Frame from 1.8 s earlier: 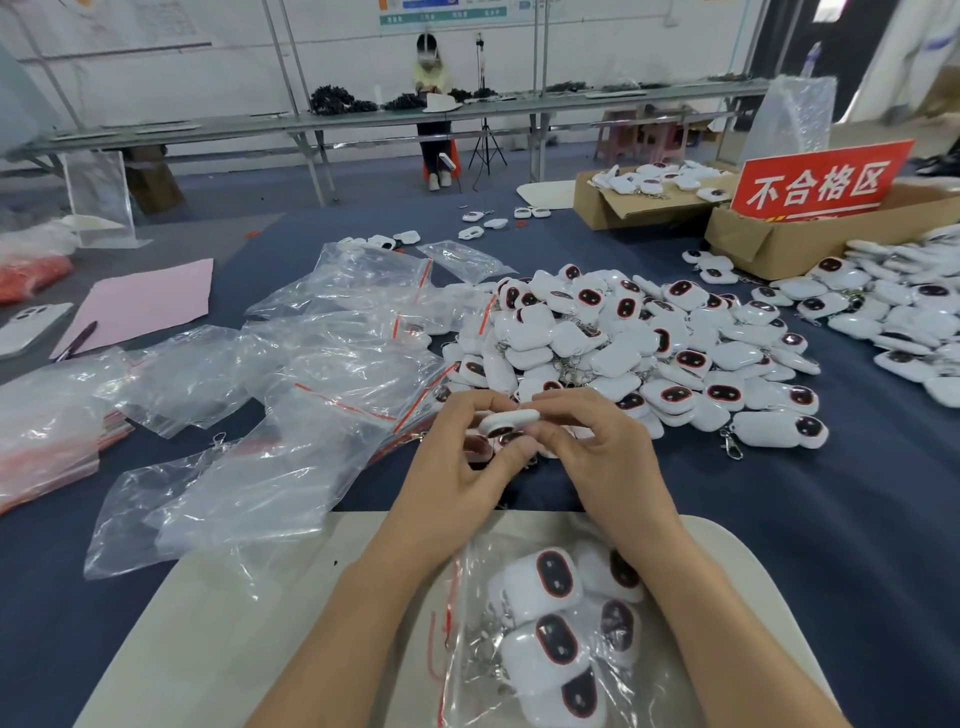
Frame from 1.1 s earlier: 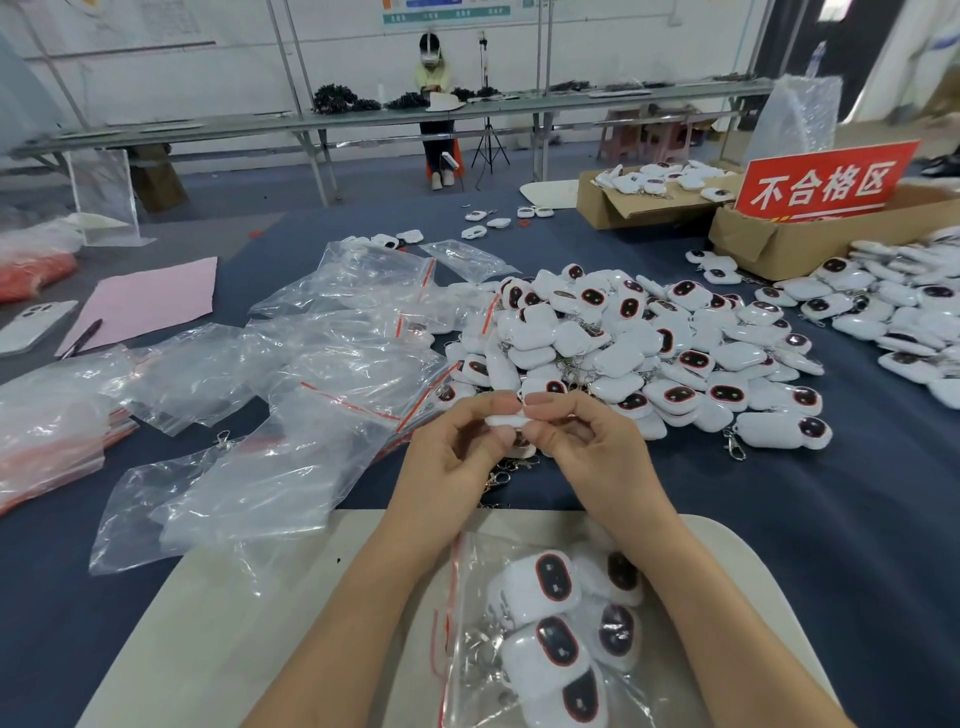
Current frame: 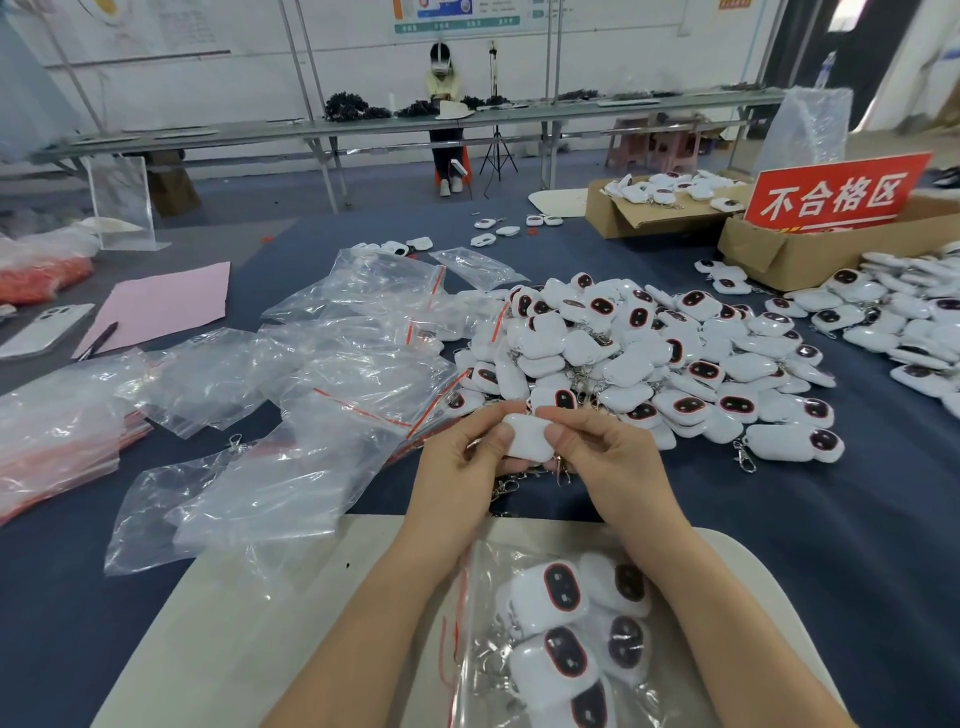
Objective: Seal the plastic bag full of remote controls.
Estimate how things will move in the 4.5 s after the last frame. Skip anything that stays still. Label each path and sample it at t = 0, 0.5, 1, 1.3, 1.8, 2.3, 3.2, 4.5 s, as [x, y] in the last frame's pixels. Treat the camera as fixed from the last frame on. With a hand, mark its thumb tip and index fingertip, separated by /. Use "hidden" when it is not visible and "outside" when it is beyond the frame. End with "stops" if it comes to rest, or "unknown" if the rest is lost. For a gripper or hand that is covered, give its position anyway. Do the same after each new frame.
white key fob remote: [528, 437] [530, 431] [412, 532] [456, 618] [511, 646] [508, 653] [524, 676] [512, 692]
white key fob remote: [554, 395] [554, 395] [554, 395] [554, 395] [554, 395] [554, 395] [554, 395] [528, 432]
left hand: [505, 428]/[530, 406] [521, 431]/[523, 412] [406, 547]/[411, 525] [442, 616]/[462, 604] [474, 643]/[475, 624] [464, 637]/[470, 640] [469, 610]/[471, 657] [521, 454]/[507, 428]
right hand: [547, 426]/[538, 409] [554, 418]/[543, 404] [538, 467]/[516, 469] [489, 538]/[440, 513] [488, 546]/[458, 582] [471, 551]/[445, 587] [621, 455]/[582, 434] [530, 448]/[523, 425]

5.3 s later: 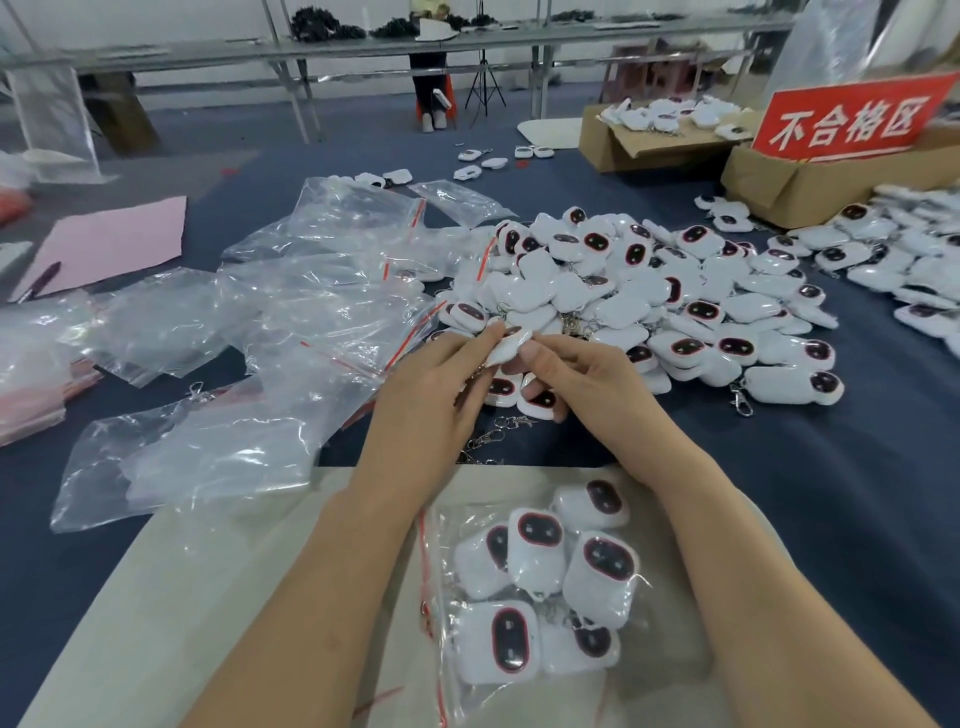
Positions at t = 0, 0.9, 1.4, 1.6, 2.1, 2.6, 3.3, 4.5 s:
white key fob remote: [509, 347] [499, 369] [499, 373] [501, 369] [502, 368] [501, 365] [497, 361] [488, 360]
left hand: [486, 370]/[497, 321] [490, 355]/[499, 363] [490, 358]/[498, 371] [493, 353]/[504, 364] [488, 363]/[506, 360] [496, 373]/[505, 351] [507, 371]/[509, 343] [493, 376]/[479, 356]
right hand: [522, 340]/[506, 347] [515, 356]/[485, 354] [510, 359]/[482, 353] [512, 355]/[492, 365] [513, 352]/[497, 363] [513, 349]/[496, 344] [514, 351]/[496, 334] [510, 364]/[503, 344]

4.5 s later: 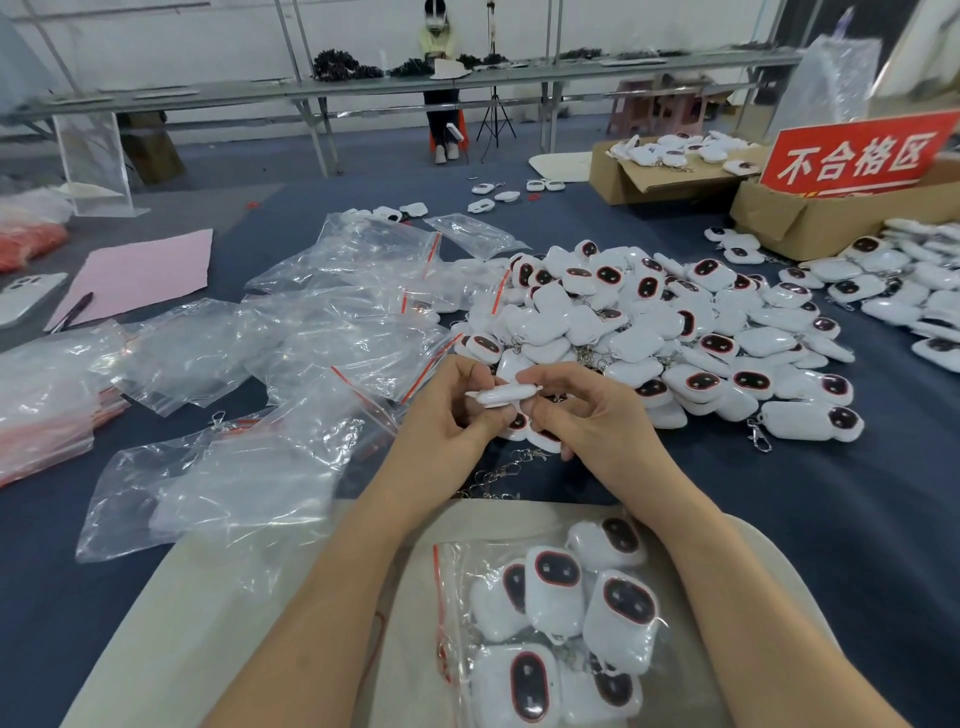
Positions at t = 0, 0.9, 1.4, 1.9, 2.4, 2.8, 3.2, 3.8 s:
white key fob remote: [504, 395] [513, 377] [510, 377] [518, 382] [509, 371] stops
left hand: [508, 409]/[496, 391] [514, 388]/[517, 352] [508, 363]/[527, 359] [498, 358]/[528, 353] [510, 378]/[518, 337] [496, 373]/[515, 345] [490, 372]/[527, 348] [503, 382]/[519, 352]
right hand: [525, 397]/[519, 379] [527, 396]/[529, 365] [523, 377]/[519, 367] [532, 370]/[519, 358] [521, 382]/[511, 349] [526, 388]/[517, 353] [531, 387]/[523, 359] [528, 389]/[524, 366]

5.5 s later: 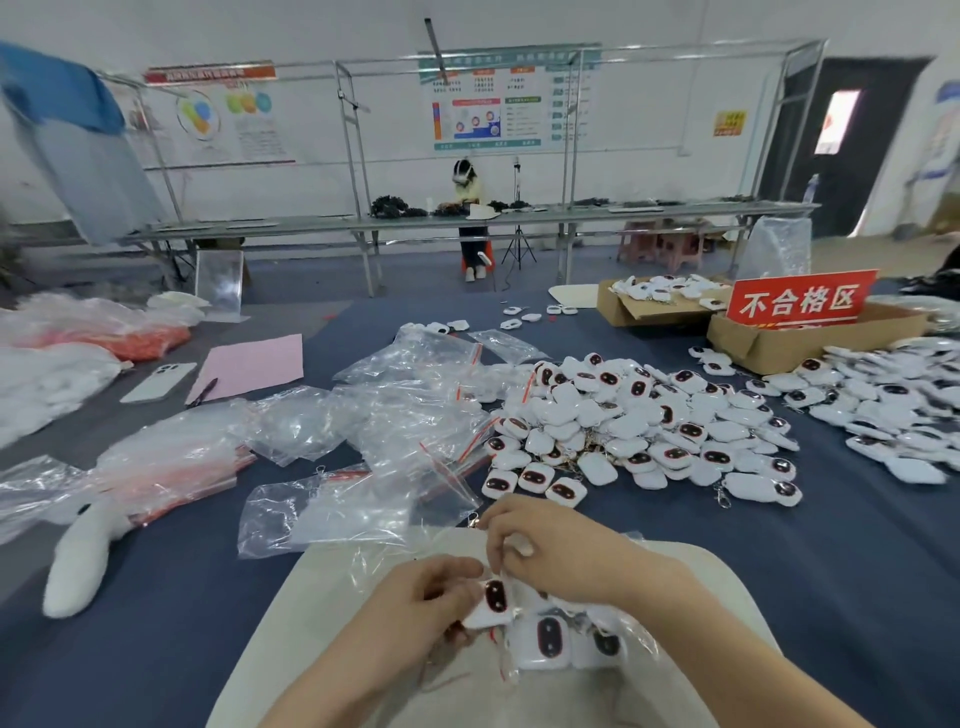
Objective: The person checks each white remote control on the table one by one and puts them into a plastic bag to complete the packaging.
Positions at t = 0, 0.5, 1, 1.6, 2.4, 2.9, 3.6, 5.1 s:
white key fob remote: [489, 602] [554, 591] stops
white key fob remote: [566, 492] [566, 492] [564, 489] [524, 466] stops
left hand: [474, 591]/[484, 581] [498, 578]/[513, 560] [496, 497]/[490, 476] [521, 470]/[520, 433] [522, 460]/[531, 458] [528, 464]/[534, 449] [522, 462]/[531, 458] [533, 468]/[533, 444]
right hand: [504, 551]/[493, 573] [512, 528]/[490, 537] [555, 476]/[550, 459] [530, 466]/[522, 454] [536, 459]/[526, 453] [535, 458]/[526, 448] [530, 468]/[524, 459] [531, 463]/[523, 450]

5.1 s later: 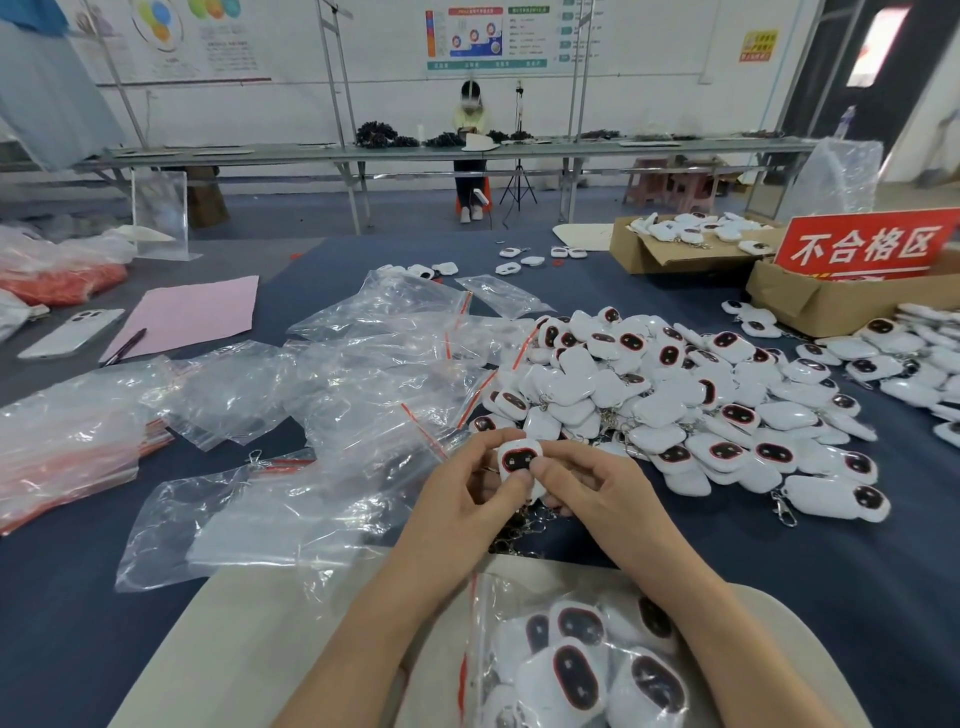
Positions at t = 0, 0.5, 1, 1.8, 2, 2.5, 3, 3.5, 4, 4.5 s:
white key fob remote: [562, 683] [562, 683] [562, 683] [562, 683] [562, 683] [562, 683] [562, 683] [558, 671] [567, 704] [568, 701]
white key fob remote: [521, 465] [513, 463] [520, 461] [521, 460] [519, 465] [517, 464] [453, 474] [478, 637] [565, 619] [546, 627]
left hand: [534, 472]/[536, 439] [513, 485]/[498, 466] [524, 454]/[523, 434] [517, 472]/[515, 429] [514, 489]/[512, 457] [512, 484]/[509, 455] [459, 461]/[473, 440] [460, 634]/[469, 614] [479, 616]/[501, 604] [480, 502]/[504, 484]
right hand: [531, 463]/[521, 446] [530, 472]/[528, 451] [548, 453]/[534, 437] [574, 430]/[549, 425] [579, 433]/[552, 426] [584, 431]/[556, 425] [571, 434]/[545, 426] [485, 558]/[464, 555] [495, 547]/[482, 564] [549, 478]/[560, 447]

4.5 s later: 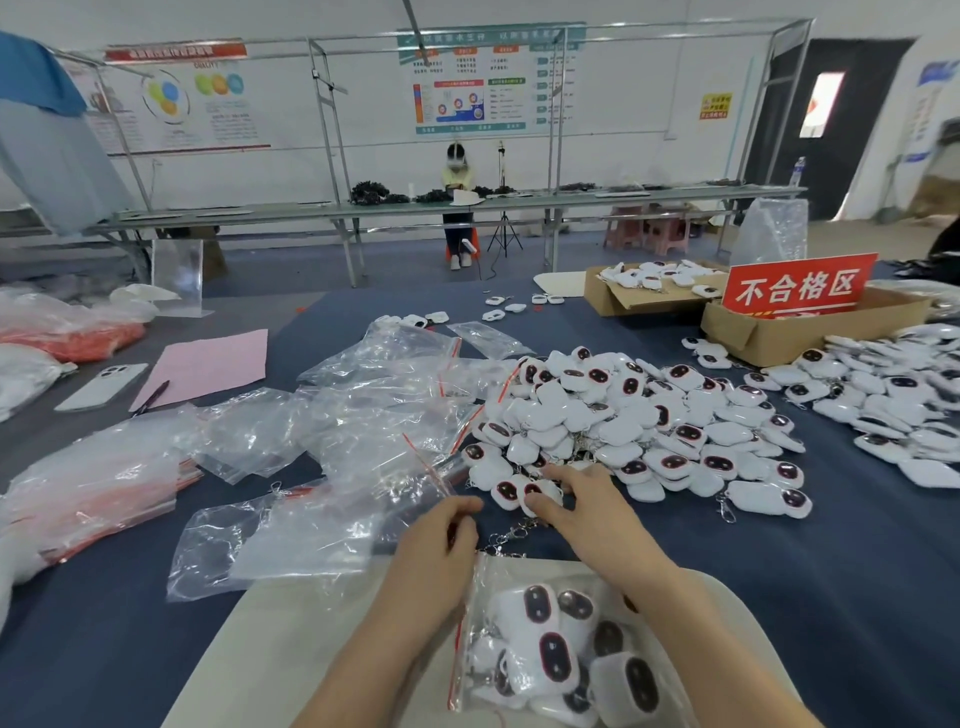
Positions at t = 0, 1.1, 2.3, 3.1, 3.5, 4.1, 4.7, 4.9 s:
white key fob remote: [542, 495] [510, 484] [513, 491] [509, 484] [512, 487] [509, 489] [507, 481] [485, 480]
left hand: [471, 515]/[491, 498] [506, 488]/[514, 477] [507, 491]/[515, 482] [501, 485]/[509, 476] [504, 486]/[512, 476] [510, 499]/[505, 483] [503, 483]/[502, 463] [492, 471]/[505, 489]
right hand: [528, 493]/[538, 468] [518, 490]/[516, 476] [524, 482]/[523, 473] [518, 497]/[508, 486] [519, 498]/[510, 491] [520, 502]/[515, 481] [532, 475]/[520, 455] [542, 470]/[522, 461]

